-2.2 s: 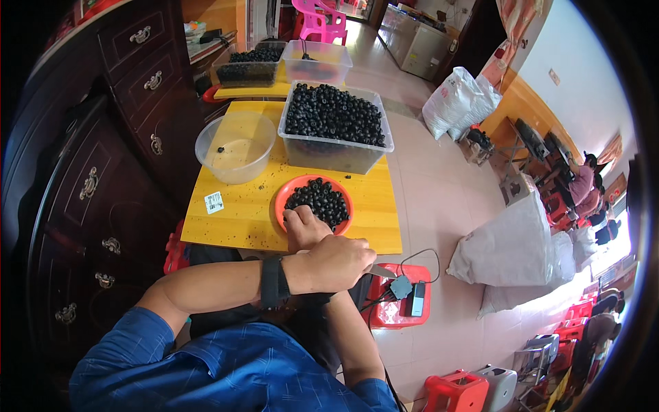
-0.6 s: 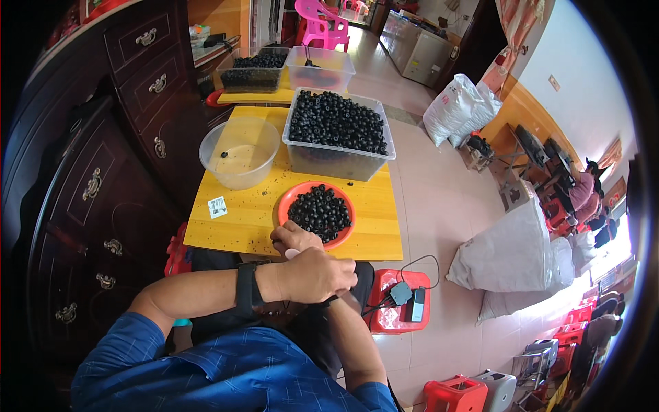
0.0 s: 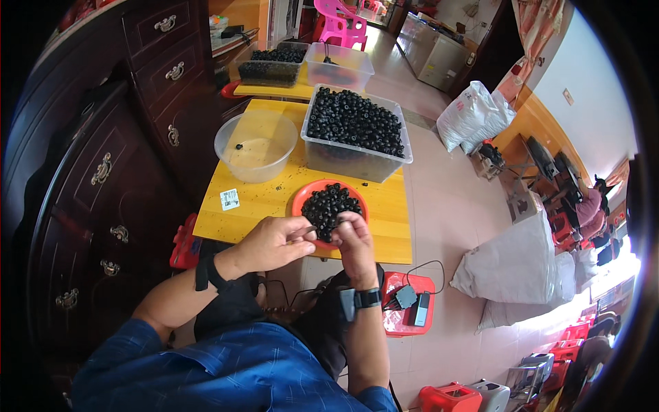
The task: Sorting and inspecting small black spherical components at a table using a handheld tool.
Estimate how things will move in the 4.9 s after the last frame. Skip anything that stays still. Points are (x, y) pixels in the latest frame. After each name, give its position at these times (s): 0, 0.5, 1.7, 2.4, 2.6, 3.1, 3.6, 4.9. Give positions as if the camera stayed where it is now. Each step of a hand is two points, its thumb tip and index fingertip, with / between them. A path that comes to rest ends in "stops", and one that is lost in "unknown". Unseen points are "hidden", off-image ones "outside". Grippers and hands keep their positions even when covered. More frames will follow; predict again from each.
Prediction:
small knife: (303, 232) (305, 283) (295, 251) (284, 241) (286, 244) (290, 252) (293, 253) (294, 248)
black bead: (339, 220) (368, 227) (306, 250) stops
left hand: (310, 249)/(308, 240) (303, 294)/(298, 291) (302, 255)/(313, 239) (301, 253)/(293, 245) (299, 262)/(288, 254) (302, 268)/(284, 255) (305, 264)/(288, 254) (306, 261)/(294, 246)
right hand: (344, 223)/(341, 216) (377, 233)/(372, 224) (311, 251)/(309, 243) (315, 252)/(311, 244) (314, 254)/(309, 248) (311, 257)/(304, 250) (311, 258)/(308, 252) (313, 256)/(312, 249)

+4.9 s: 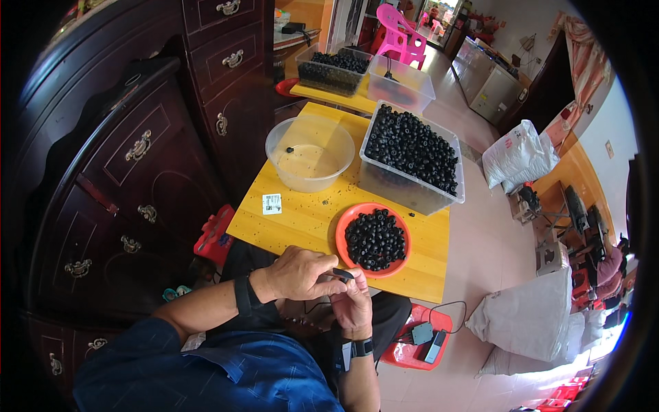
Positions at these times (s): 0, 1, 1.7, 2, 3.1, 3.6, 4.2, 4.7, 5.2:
small knife: (335, 272) (338, 264) (334, 266) (327, 232) (311, 230) (340, 265) (338, 271) (340, 266) (337, 271)
black bead: (346, 279) (346, 273) (341, 271) (334, 242) (314, 166) stops
black bead: hidden hidden hidden hidden (382, 256) (360, 275) (349, 277) stops
left hand: (344, 288)/(335, 269) (346, 280)/(337, 276) (345, 281)/(334, 273) (337, 250)/(335, 247) (316, 240)/(303, 240) (345, 275)/(337, 268) (345, 284)/(342, 264) (346, 282)/(338, 271) (341, 283)/(332, 274)
right hand: (351, 282)/(351, 274) (352, 282)/(347, 276) (346, 274)/(345, 267) (344, 263)/(343, 255) (389, 255)/(380, 256) (371, 276)/(360, 269) (358, 275)/(350, 270) stops

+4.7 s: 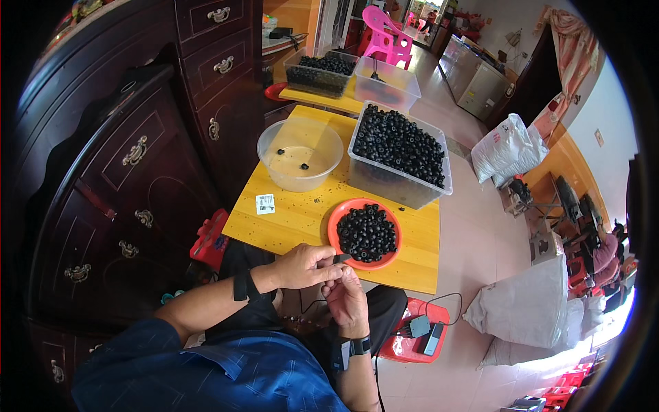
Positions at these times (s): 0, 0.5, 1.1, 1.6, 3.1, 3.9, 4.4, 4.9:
small knife: (334, 260) (331, 264) (329, 268) (326, 264) (290, 157) (288, 248) (290, 254) (296, 260)
black bead: (343, 270) (339, 271) (337, 274) (339, 272) (297, 167) stops
left hand: (340, 275)/(332, 265) (335, 276)/(326, 268) (335, 280)/(322, 268) (334, 278)/(320, 269) (294, 169)/(279, 169) (294, 258)/(284, 259) (297, 264)/(287, 264) (298, 270)/(292, 267)
right hand: (349, 270)/(339, 267) (349, 268)/(341, 264) (346, 272)/(339, 267) (349, 269)/(342, 266) (340, 247)/(347, 242) (354, 244)/(357, 238) (373, 237)/(377, 228) (359, 240)/(370, 227)

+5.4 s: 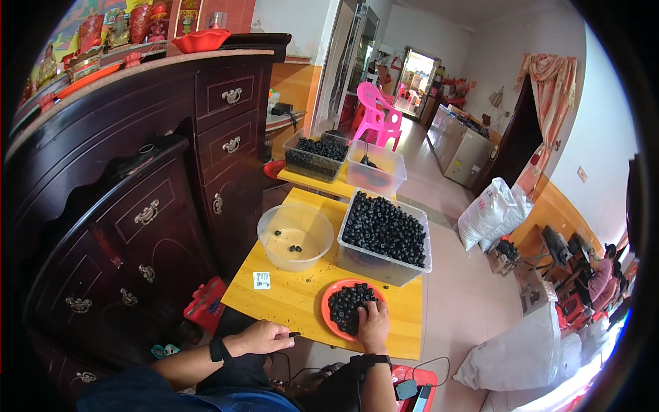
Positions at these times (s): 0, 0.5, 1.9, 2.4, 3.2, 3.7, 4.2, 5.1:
small knife: (288, 335) (292, 336) (304, 337) (300, 335) (299, 336) (299, 337) (303, 339) (304, 346)
left hand: (290, 342)/(282, 341) (294, 345)/(288, 341) (304, 344)/(310, 336) (305, 347)/(299, 344) (306, 350)/(304, 349) (309, 349)/(304, 351) (310, 351)/(309, 350) (311, 357)/(299, 346)
right hand: (360, 310)/(366, 305) (359, 305)/(365, 300) (317, 341)/(310, 334) (316, 344)/(311, 343) (317, 345)/(312, 346) (317, 345)/(311, 350) (322, 343)/(317, 346) (318, 347)/(315, 350)

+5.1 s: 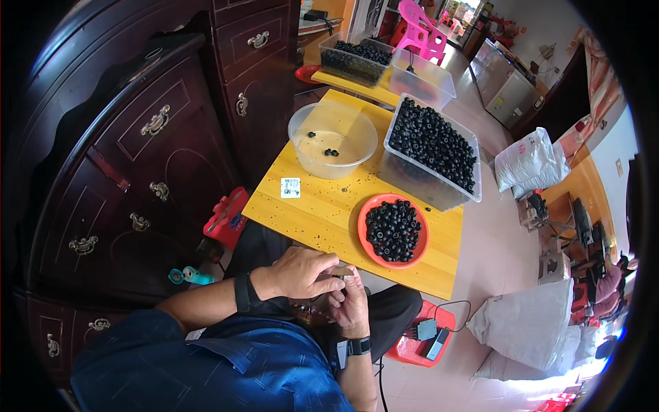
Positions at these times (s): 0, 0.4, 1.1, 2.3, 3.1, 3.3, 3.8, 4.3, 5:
small knife: (336, 271) (334, 269) (332, 271) (330, 254) (334, 142) (326, 140) (337, 246) (334, 265) (327, 255)
black bead: (343, 277) (340, 275) (338, 277) (345, 266) (324, 198) (319, 182) (309, 148) stops
small handful of black beads: (343, 293) (343, 293) hidden hidden (344, 275) (341, 279) (340, 274) (343, 280) (344, 279)
left hand: (343, 285)/(329, 270) (341, 284)/(327, 268) (340, 285)/(323, 270) (339, 270)/(329, 272) (334, 157)/(325, 154) (326, 154)/(315, 151) (338, 258)/(327, 252) (333, 271)/(346, 261) (343, 275)/(344, 272)
right hand: (350, 272)/(346, 275) (348, 274)/(340, 272) (344, 274)/(341, 274) (346, 266)/(341, 269) (353, 258)/(348, 250) (347, 263)/(342, 252) (352, 261)/(337, 255) (356, 264)/(341, 266) (353, 267)/(344, 272)

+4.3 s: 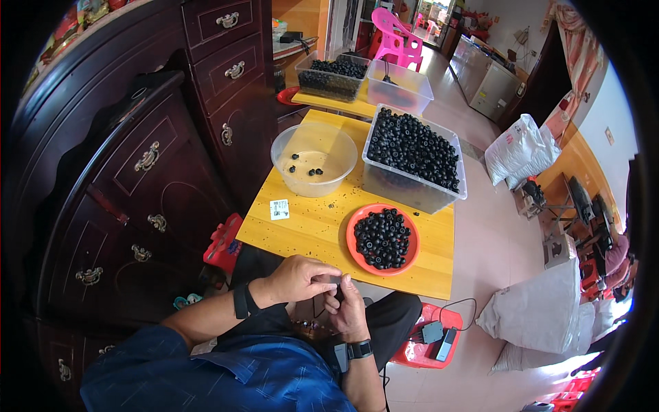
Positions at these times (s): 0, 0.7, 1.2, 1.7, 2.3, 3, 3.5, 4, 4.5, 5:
small knife: (326, 278) (318, 269) (320, 266) (329, 265) (337, 275) (331, 278) (328, 274) (329, 263) (323, 259) (319, 255)
small handful of black beads: (338, 291) (338, 291) (339, 293) (340, 289) (340, 291) (339, 294) (336, 289) (336, 278) (335, 284) (333, 288)
left hand: (326, 284)/(338, 273) (335, 286)/(336, 283) (336, 280)/(335, 279) (330, 279)/(329, 277) (330, 287)/(329, 273) (336, 289)/(324, 277) (334, 285)/(319, 274) (338, 274)/(327, 268) (333, 272)/(319, 271) (330, 272)/(328, 268)

